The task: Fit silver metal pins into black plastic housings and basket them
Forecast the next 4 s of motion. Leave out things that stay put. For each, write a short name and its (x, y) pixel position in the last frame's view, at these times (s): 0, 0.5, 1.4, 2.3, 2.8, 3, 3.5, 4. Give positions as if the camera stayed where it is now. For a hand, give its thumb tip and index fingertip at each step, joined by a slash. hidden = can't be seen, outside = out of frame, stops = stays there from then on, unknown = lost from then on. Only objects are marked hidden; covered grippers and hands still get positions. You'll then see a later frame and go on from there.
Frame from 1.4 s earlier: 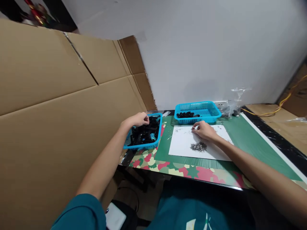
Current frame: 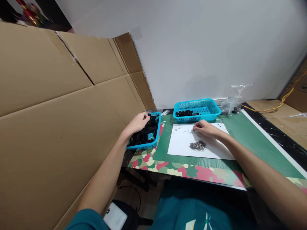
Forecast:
black plastic housing: (148, 116) (183, 116) (188, 122) (191, 119) (190, 119) (190, 120) (187, 121) (186, 121)
left hand: (150, 117)/(147, 121) (192, 113)/(188, 116) (195, 121)/(191, 124) (195, 121)/(193, 122) (194, 120)/(191, 124) (194, 120)/(190, 124) (194, 121)/(193, 122) (194, 120)/(190, 123)
right hand: (194, 129)/(194, 133) (195, 121)/(196, 125) (193, 122)/(195, 125) (193, 118)/(193, 121) (192, 119)/(192, 121) (193, 120)/(193, 121) (190, 121)/(198, 126) (191, 121)/(195, 124)

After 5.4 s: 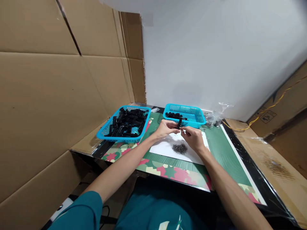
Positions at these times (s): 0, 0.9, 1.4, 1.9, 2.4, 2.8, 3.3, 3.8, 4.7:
black plastic housing: (180, 121) (180, 124) (183, 125) (182, 129) (185, 129) (187, 132) (188, 135) (188, 135) (183, 135)
left hand: (181, 132)/(179, 126) (181, 132)/(179, 126) (181, 129)/(181, 130) (180, 123)/(178, 130) (183, 131)/(182, 127) (184, 133)/(182, 131) (184, 135)/(183, 132) (184, 137)/(182, 135) (182, 137)/(181, 137)
right hand: (182, 131)/(179, 130) (180, 130)/(178, 132) (179, 129)/(177, 130) (179, 128)/(178, 129) (181, 128)/(182, 130) (186, 126)/(188, 131) (193, 121)/(192, 129) (191, 122)/(194, 129) (180, 127)/(185, 130)

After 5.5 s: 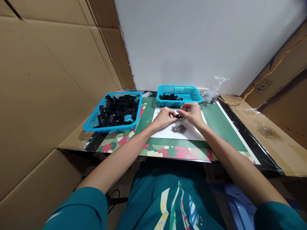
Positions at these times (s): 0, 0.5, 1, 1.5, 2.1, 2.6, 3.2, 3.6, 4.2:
black plastic housing: (179, 117) (181, 117) (169, 106) (167, 106) (167, 106) (168, 107) (169, 110) (171, 111) (172, 110)
left hand: (178, 119)/(177, 120) (179, 118)/(177, 118) (175, 107)/(171, 107) (173, 108)/(168, 105) (174, 107)/(172, 107) (174, 107)/(175, 106) (176, 108)/(177, 110) (179, 111)/(180, 113) (181, 110)/(181, 111)
right hand: (175, 109)/(180, 113) (179, 107)/(182, 110) (191, 107)/(189, 109) (182, 119)/(179, 120) (181, 121)/(181, 124) (195, 110)/(195, 111) (197, 118)/(197, 118) (193, 113)/(195, 114) (179, 108)/(182, 110)

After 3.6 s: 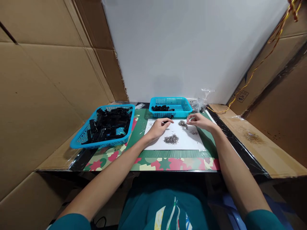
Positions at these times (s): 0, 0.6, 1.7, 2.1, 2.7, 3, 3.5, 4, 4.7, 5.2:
black plastic housing: (164, 123) (165, 121) (172, 127) stops
left hand: (172, 122)/(173, 124) (173, 121)/(174, 122) (174, 129)/(177, 126) (175, 131)/(178, 128) (174, 130)/(177, 128) (175, 130)/(177, 131) (175, 131)/(176, 133) (175, 132)/(175, 133) (174, 133)/(175, 127) (173, 131)/(177, 127)
right hand: (185, 124)/(188, 124) (171, 120)/(175, 121) (179, 127)/(181, 128) (178, 127)/(178, 129) (177, 126)/(177, 127) (177, 127)/(177, 127) (177, 127)/(177, 126) (177, 127)/(177, 127) (181, 120)/(180, 124) (176, 118)/(179, 121)

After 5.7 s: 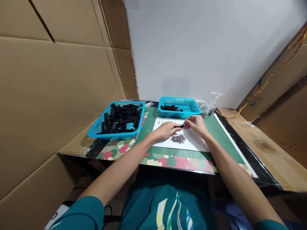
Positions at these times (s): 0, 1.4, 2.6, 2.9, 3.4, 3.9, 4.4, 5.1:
black plastic housing: (179, 126) (167, 105) hidden hidden hidden hidden hidden hidden
left hand: (182, 129)/(184, 129) (170, 105)/(166, 105) (176, 100)/(168, 105) (174, 100)/(168, 106) (139, 107)/(136, 107) (133, 125)/(131, 121) (130, 124)/(129, 122) (137, 107)/(127, 108)
right hand: (183, 120)/(185, 123) (182, 116)/(181, 117) (181, 120)/(180, 121) (183, 118)/(182, 120) (185, 119)/(183, 125) (185, 122)/(186, 127) (182, 131)/(180, 132) (184, 121)/(184, 123)

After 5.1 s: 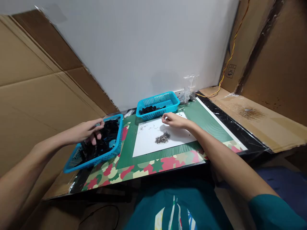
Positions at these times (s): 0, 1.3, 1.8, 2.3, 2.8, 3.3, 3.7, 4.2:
black plastic housing: (97, 127) (149, 126) (154, 123) (154, 123) (156, 123) (157, 125) (154, 121) (154, 121)
left hand: (108, 127)/(100, 131) (152, 113)/(153, 117) (163, 122)/(160, 123) (162, 121)/(160, 125) (164, 123)/(159, 126) (164, 125)/(160, 129) (155, 117)/(158, 122) (155, 117)/(158, 123)
right hand: (163, 121)/(164, 123) (162, 123)/(164, 125) (159, 121)/(163, 122) (160, 121)/(163, 123) (162, 122)/(164, 123) (161, 125)/(165, 126) (157, 126)/(158, 127) (159, 128)/(158, 129)

